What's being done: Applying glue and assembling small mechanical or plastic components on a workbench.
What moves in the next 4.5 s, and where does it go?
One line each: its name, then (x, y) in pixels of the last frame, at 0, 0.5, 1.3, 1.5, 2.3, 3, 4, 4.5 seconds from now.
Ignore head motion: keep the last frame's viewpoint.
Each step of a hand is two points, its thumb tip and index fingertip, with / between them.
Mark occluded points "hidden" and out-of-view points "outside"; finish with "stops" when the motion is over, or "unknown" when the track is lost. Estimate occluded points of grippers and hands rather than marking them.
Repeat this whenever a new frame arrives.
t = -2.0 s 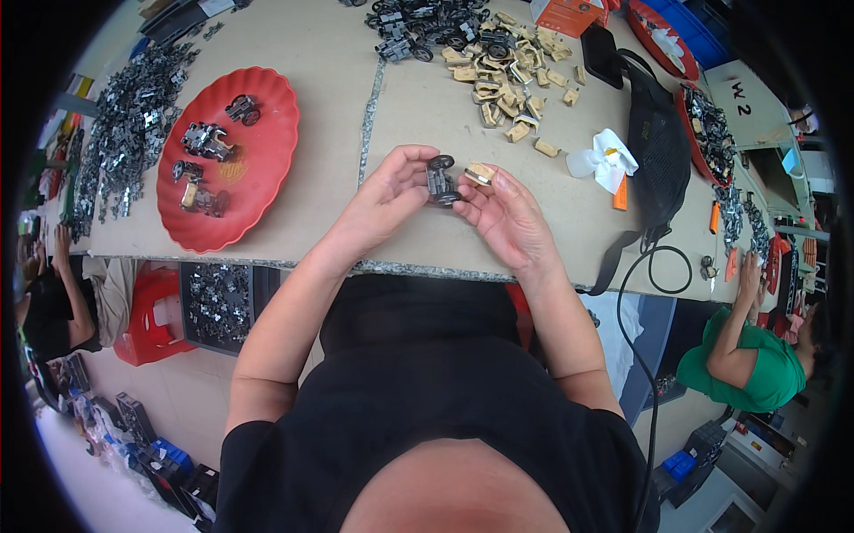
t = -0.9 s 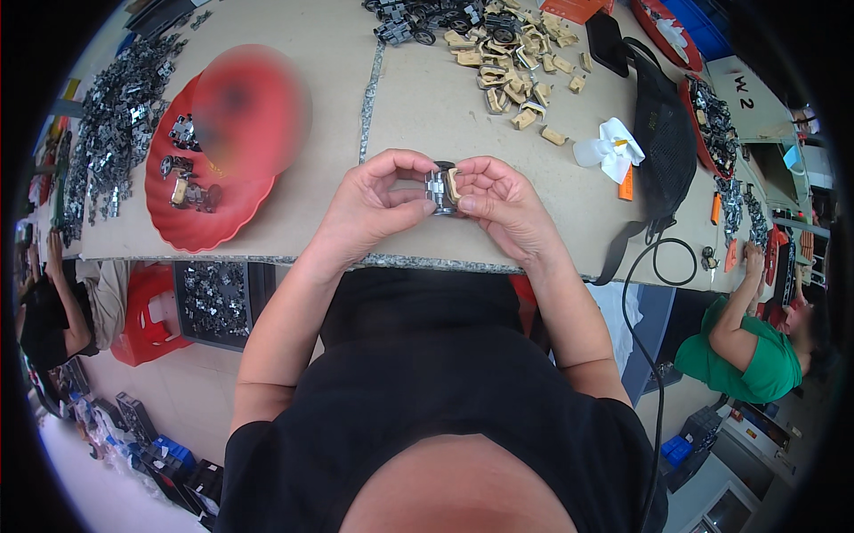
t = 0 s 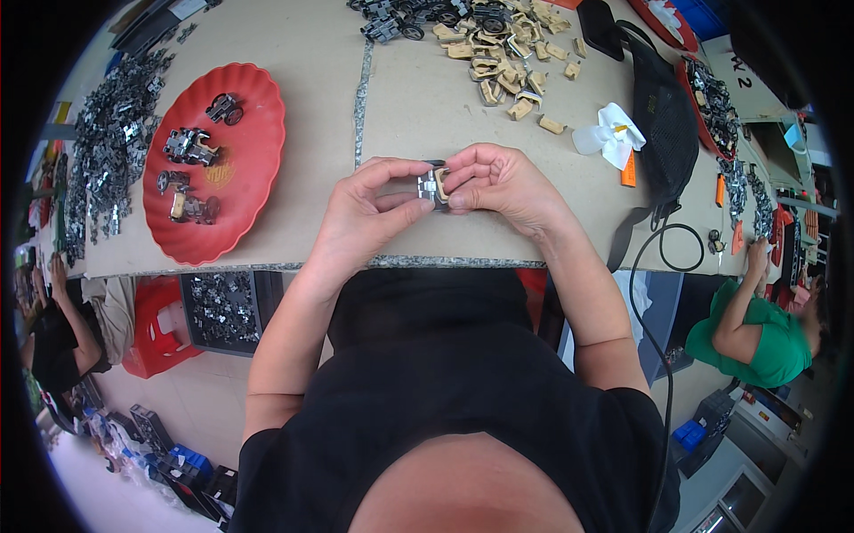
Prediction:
dark metal wheeled toy chassis: (431, 185) (431, 182) (429, 185) (427, 186) (424, 198) (427, 211) stops
tan plastic seat piece: (440, 185) (440, 182) (436, 183) (434, 184) (428, 190) (430, 202) stops
left hand: (426, 202)/(428, 168) (430, 203)/(428, 166) (428, 204)/(427, 173) (426, 205)/(425, 174) (412, 202)/(411, 166) (413, 219)/(416, 199) (409, 218)/(414, 199) (417, 227)/(419, 203)
right hand: (454, 198)/(445, 169) (457, 186)/(445, 163) (449, 189)/(437, 179) (447, 193)/(433, 181) (440, 221)/(429, 189) (438, 224)/(438, 199) (442, 224)/(439, 200) (445, 226)/(441, 203)

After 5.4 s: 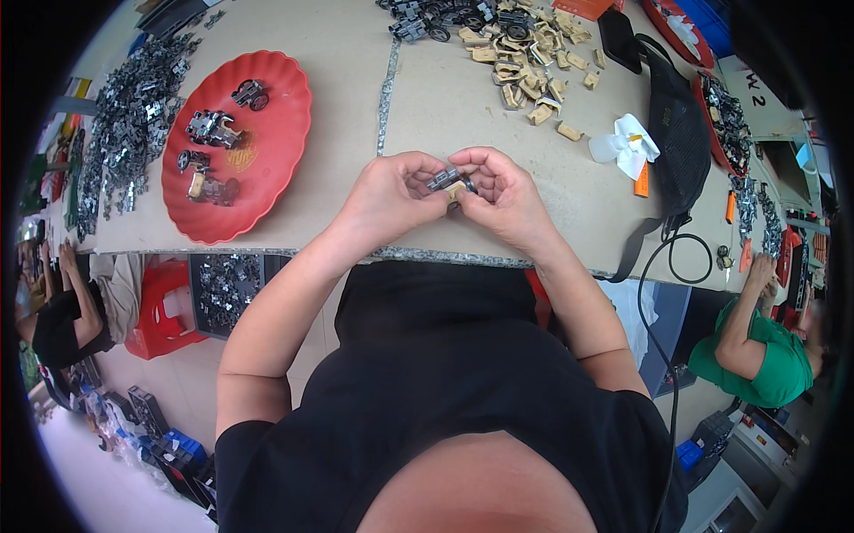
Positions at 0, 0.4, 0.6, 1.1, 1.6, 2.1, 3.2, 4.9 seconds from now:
dark metal wheeled toy chassis: (447, 180) (445, 186) (446, 176) (447, 174) (441, 197) (445, 196) (205, 166) (205, 166)
small glue bottle with yellow nozzle: (603, 148) (603, 148) (603, 148) (603, 148) (603, 148) (603, 148) (598, 151) (529, 176)
tan plastic seat piece: (540, 115) (540, 115) (540, 115) (540, 115) (540, 115) (540, 115) (542, 109) (455, 163)
left hand: (445, 196)/(443, 175) (442, 199)/(445, 186) (445, 193)/(450, 176) (453, 197)/(452, 169) (433, 178)/(443, 171) (429, 208)/(434, 185) (525, 132)/(541, 113) (449, 172)/(454, 147)
right hand: (461, 196)/(452, 162) (459, 199)/(449, 160) (460, 192)/(451, 158) (461, 191)/(454, 151) (452, 209)/(442, 170) (450, 214)/(451, 188) (609, 159)/(638, 147) (520, 181)/(530, 162)

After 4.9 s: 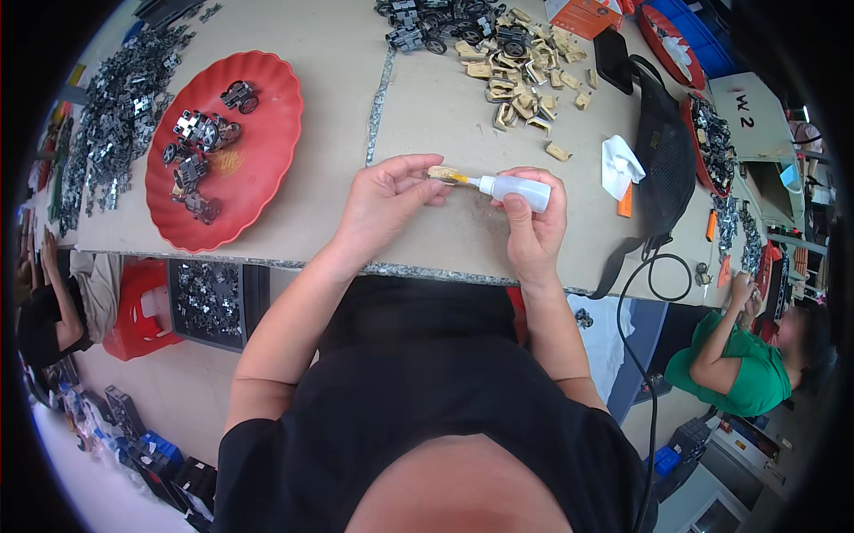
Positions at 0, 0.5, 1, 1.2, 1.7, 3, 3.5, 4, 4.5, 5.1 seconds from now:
small glue bottle with yellow nozzle: (516, 191) (514, 185) (513, 187) (514, 188) (558, 167) stops
tan plastic seat piece: (443, 173) (444, 168) (442, 168) (442, 168) (441, 166) (530, 183) (522, 187) (517, 188) (488, 183) (469, 196)
dark metal wheeled toy chassis: (407, 40) (407, 40) (407, 40) (407, 40) (407, 40) (407, 40) (408, 36) (399, 110) (457, 178) (457, 198)
left hand: (436, 182)/(443, 157) (437, 177)/(442, 154) (437, 177)/(443, 155) (435, 176)/(441, 154) (436, 174)/(440, 153) (509, 185)/(527, 168) (399, 54)/(402, 36) (389, 125)/(376, 85) (439, 198)/(462, 141) (447, 201)/(444, 167)
right hand: (508, 195)/(518, 176) (501, 188)/(512, 172) (497, 192)/(515, 172) (498, 191)/(515, 173) (543, 169)/(562, 155) (558, 191)/(504, 166) (550, 199)/(501, 170) (543, 198)/(497, 171) (506, 191)/(487, 166) (482, 207)/(472, 177)

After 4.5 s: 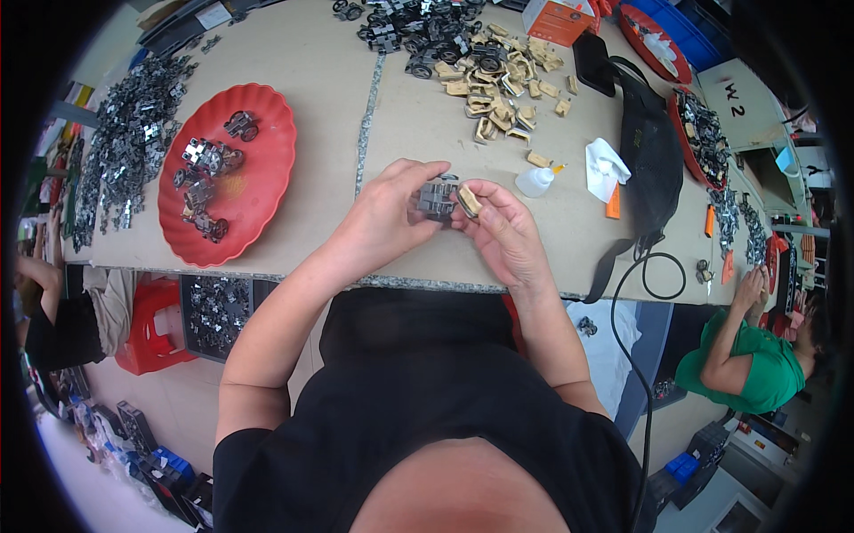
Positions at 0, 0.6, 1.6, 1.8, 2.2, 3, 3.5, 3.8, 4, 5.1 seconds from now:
tan plastic seat piece: (468, 201) (452, 215) (434, 213) (432, 212) (432, 213) (427, 204) (422, 202) (425, 211) stops
dark metal wheeled toy chassis: (436, 199) (435, 217) (424, 212) (423, 210) (423, 211) (424, 207) (418, 205) (418, 212) stops
left hand: (425, 218)/(443, 163) (429, 221)/(427, 189) (417, 219)/(422, 196) (418, 221)/(423, 198) (409, 209)/(420, 199) (413, 212)/(416, 201) (405, 202)/(412, 193) (401, 202)/(411, 196) stops
right hand: (486, 207)/(468, 185) (464, 225)/(455, 197) (444, 227)/(440, 195) (446, 223)/(440, 196) (441, 214)/(438, 196) (421, 230)/(422, 208) (434, 222)/(423, 204) (440, 223)/(428, 202) (443, 225)/(436, 194) (446, 226)/(433, 198)

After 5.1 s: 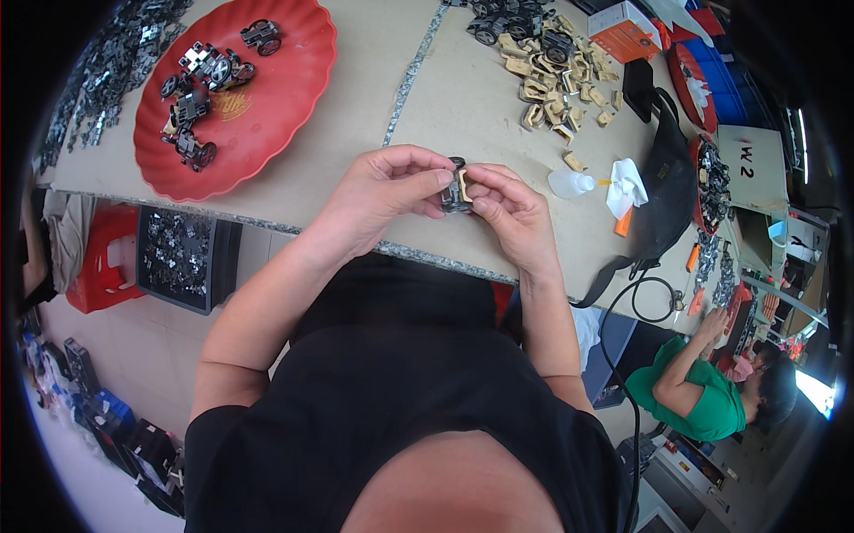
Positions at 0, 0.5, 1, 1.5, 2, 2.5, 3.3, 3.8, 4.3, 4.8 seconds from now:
left hand: (443, 172)/(454, 168) (444, 174)/(454, 173) (444, 176)/(454, 172) (440, 181)/(451, 177) (441, 173)/(450, 171) (446, 178)/(455, 171) (446, 171)/(454, 168) (446, 166)/(455, 166) (440, 167)/(450, 161) (432, 201)/(450, 172)
right hand: (473, 203)/(467, 171) (474, 203)/(470, 170) (473, 204)/(470, 171) (469, 204)/(461, 177) (466, 200)/(461, 171) (469, 201)/(464, 172) (476, 190)/(466, 187) (478, 195)/(471, 192) (454, 208)/(468, 177) (449, 221)/(461, 194)

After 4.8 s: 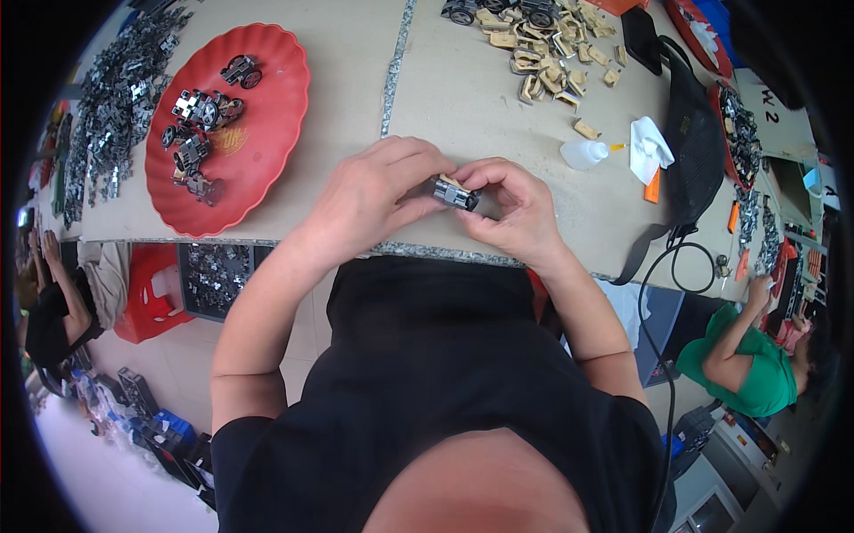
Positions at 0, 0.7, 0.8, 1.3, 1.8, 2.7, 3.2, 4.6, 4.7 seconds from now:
tan plastic seat piece: (452, 183) (447, 189) (446, 189) (451, 181) (451, 184) (450, 189) (460, 157) (461, 175) (462, 173)
dark metal wheeled toy chassis: (454, 195) (446, 199) (445, 199) (448, 189) (449, 191) (449, 197) (451, 147) (457, 161) (459, 160)
left hand: (437, 196)/(448, 164) (431, 207)/(438, 187) (429, 206)/(436, 185) (439, 202)/(443, 178) (442, 202)/(442, 179) (436, 208)/(442, 184) (431, 184)/(444, 171) (461, 185)/(456, 148) (461, 185)/(456, 148)
right hand: (460, 212)/(466, 184) (456, 213)/(457, 189) (454, 213)/(457, 189) (459, 205)/(462, 180) (461, 208)/(461, 185) (459, 210)/(461, 187) (471, 171)/(458, 145) (467, 183)/(457, 161) (467, 183)/(457, 161)

